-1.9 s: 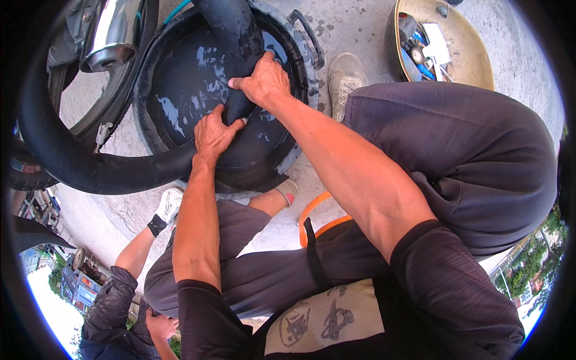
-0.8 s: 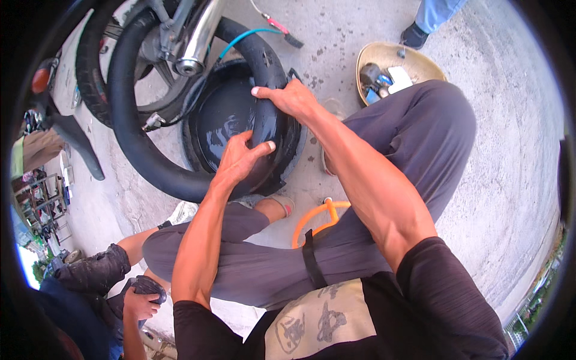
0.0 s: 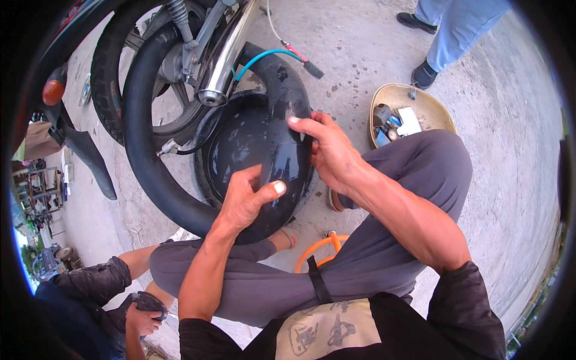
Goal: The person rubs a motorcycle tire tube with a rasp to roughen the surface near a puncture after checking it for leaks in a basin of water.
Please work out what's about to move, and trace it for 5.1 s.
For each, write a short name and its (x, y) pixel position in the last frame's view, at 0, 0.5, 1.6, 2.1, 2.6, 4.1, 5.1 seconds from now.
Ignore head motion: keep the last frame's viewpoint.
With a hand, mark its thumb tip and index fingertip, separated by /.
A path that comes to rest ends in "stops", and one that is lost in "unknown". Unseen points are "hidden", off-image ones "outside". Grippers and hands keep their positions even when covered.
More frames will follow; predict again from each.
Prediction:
black rubber inner tube: (288, 153) (298, 145) (302, 143) (302, 141) stops
left hand: (283, 185)/(283, 178) (293, 178)/(293, 172) (300, 174)/(295, 170) (299, 172)/(297, 168) (290, 173)/(293, 167) (293, 198)/(279, 172) (292, 174)/(292, 167)
right hand: (292, 119)/(302, 117) (317, 170)/(309, 118) (308, 162)/(313, 120) (311, 164)/(313, 118) (313, 169)/(313, 116) (319, 162)/(309, 116) (308, 163)/(311, 120)

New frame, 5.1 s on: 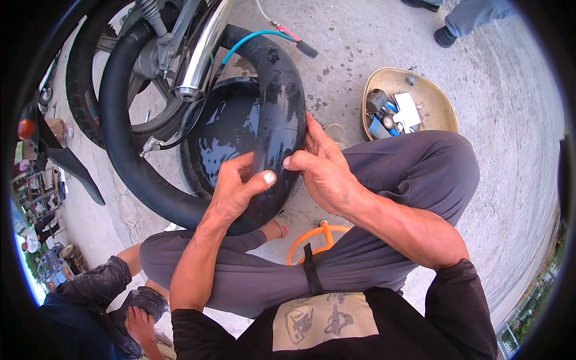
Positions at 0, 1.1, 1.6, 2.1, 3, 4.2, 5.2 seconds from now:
black rubber inner tube: (281, 135) (279, 125) (266, 133) (283, 136) (278, 128) (260, 84) (266, 98)
silver foil patch sheet: (407, 110) (407, 110) (407, 110) (407, 110) (407, 110) (407, 110) (420, 112)
left hand: (273, 175)/(276, 164) (273, 164)/(273, 160) (259, 166)/(255, 163) (281, 171)/(275, 165) (283, 172)/(281, 156) (260, 169)/(253, 160) (262, 165)/(254, 163)
right hand: (290, 164)/(295, 112) (296, 134)/(310, 94) (433, 133)/(432, 131) (366, 91)/(365, 86) (163, 148)/(156, 138) (395, 35)/(392, 37) (405, 142)/(404, 134)

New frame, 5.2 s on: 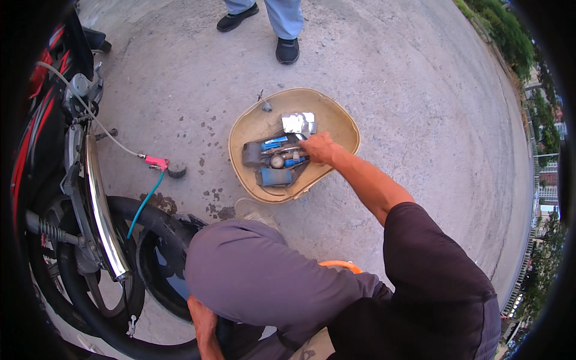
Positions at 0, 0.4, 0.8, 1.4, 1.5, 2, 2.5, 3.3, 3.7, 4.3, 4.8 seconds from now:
black rubber inner tube: (173, 234) (173, 233) (189, 260) (208, 261) (203, 259) (193, 266) (189, 264) (187, 268) (174, 277) (180, 284) (180, 278)
rusty metal rasp: hidden hidden hidden hidden hidden (335, 114) (316, 103) (417, 153) (204, 303) (204, 298) (208, 296)
left hand: (208, 285)/(206, 283) (208, 284)/(206, 284) (216, 287)/(208, 282) (220, 285)/(217, 288) (219, 285)/(216, 287) (209, 292)/(211, 281) (204, 294)/(206, 286) (204, 295)/(207, 284) (196, 312)/(201, 296) stops
right hand: (311, 155)/(306, 148) (306, 150)/(305, 149) (268, 142)/(268, 136) (280, 130)/(285, 134) (284, 130)/(288, 132) (338, 114)/(331, 110) (327, 132)/(326, 106) (415, 177)/(407, 157) (258, 311)/(222, 307) (255, 299)/(215, 302) (259, 296)/(212, 303)

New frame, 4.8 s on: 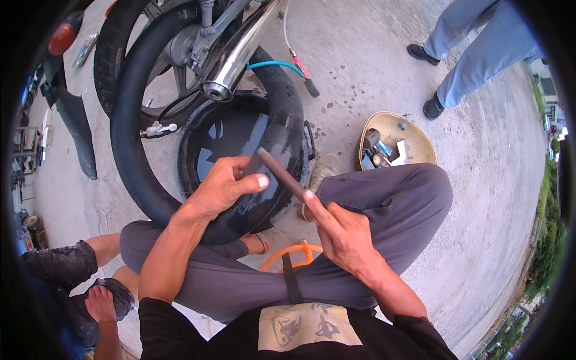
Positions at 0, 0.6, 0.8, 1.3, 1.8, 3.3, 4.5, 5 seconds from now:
black rubber inner tube: (283, 146) (279, 147) (276, 145) (277, 147) (274, 151) (292, 117) (255, 166) (261, 151)
rusty metal rasp: (290, 182) (291, 187) (269, 168) (270, 173) (277, 184) (417, 147) (352, 171) (257, 174)
left hand: (264, 182)/(266, 178) (265, 185)/(269, 179) (263, 183)/(267, 176) (259, 183)/(262, 177) (260, 184)/(265, 178) (282, 182)/(276, 169) (239, 200)/(241, 184) (238, 195)/(240, 181)
right hand: (321, 223)/(304, 189) (318, 224)/(303, 192) (308, 208)/(293, 175) (310, 215)/(291, 182) (314, 220)/(295, 187) (399, 190)/(435, 150) (345, 219)/(362, 179) (288, 223)/(274, 188)

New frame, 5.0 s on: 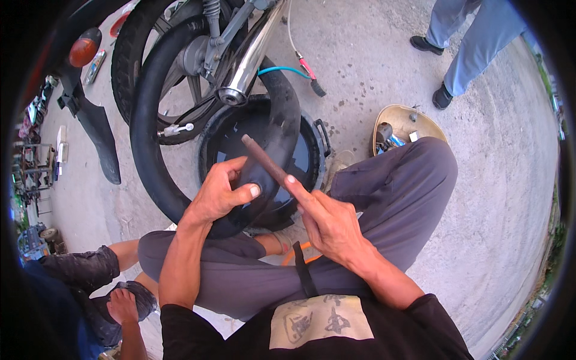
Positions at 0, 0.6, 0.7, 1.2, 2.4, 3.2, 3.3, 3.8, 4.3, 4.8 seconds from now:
black rubber inner tube: (277, 148) (273, 147) (276, 144) (287, 166) (275, 175) (279, 171) (279, 171) (277, 171) (279, 168) (285, 170)
rusty metal rasp: (275, 169) (276, 174) (265, 158) (293, 92) (189, 113) (201, 119) (201, 120) (218, 137) (279, 67) (237, 92)
teal and black air hose with metal chuck: (266, 71) (266, 71) (266, 71) (266, 71) (265, 72) (264, 71) (265, 71) (267, 72) (264, 81) (263, 84)
left hand: (258, 189)/(259, 178) (258, 189)/(264, 172) (258, 189)/(264, 173) (276, 202)/(272, 186) (269, 199)/(270, 184) (272, 201)/(270, 192) (272, 201)/(270, 192) (270, 201)/(268, 193) (270, 203)/(269, 196) (277, 199)/(278, 189)
right hand: (307, 215)/(291, 180) (308, 213)/(289, 177) (302, 204)/(282, 170) (282, 136)/(285, 121) (194, 132)/(201, 127) (206, 140)/(215, 140) (207, 140)/(214, 139) (233, 146)/(233, 144) (272, 90)/(270, 89) (247, 104)/(252, 100)

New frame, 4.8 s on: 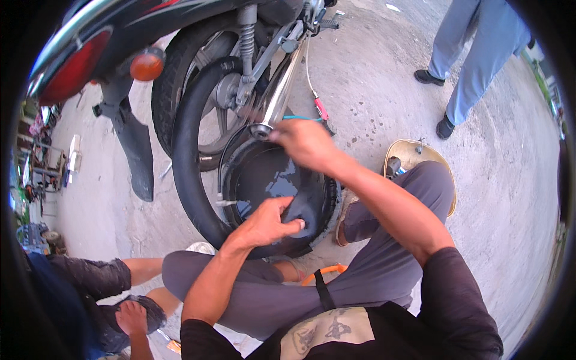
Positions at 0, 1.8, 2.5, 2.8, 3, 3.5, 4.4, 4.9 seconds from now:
black rubber inner tube: (308, 200) (297, 169) (283, 179) (278, 179) (278, 182) (271, 188) (259, 201) (259, 204)
rusty metal rasp: (265, 128) (336, 159) (333, 164) (329, 164) (331, 160) (322, 162) (301, 219) (287, 210)
left hand: (301, 225)/(301, 217) (306, 229)/(319, 239) (247, 210)/(257, 189) (258, 211)/(271, 190) (264, 208)/(273, 194) (265, 213)/(271, 201) (269, 215)/(266, 202) (276, 217)/(269, 202)
right hand: (275, 139)/(278, 136) (314, 157)/(325, 166) (307, 171)/(321, 176) (302, 171)/(315, 178) (302, 172)/(314, 180) (295, 176)/(300, 185) (314, 249)/(309, 217) (300, 242)/(290, 212)

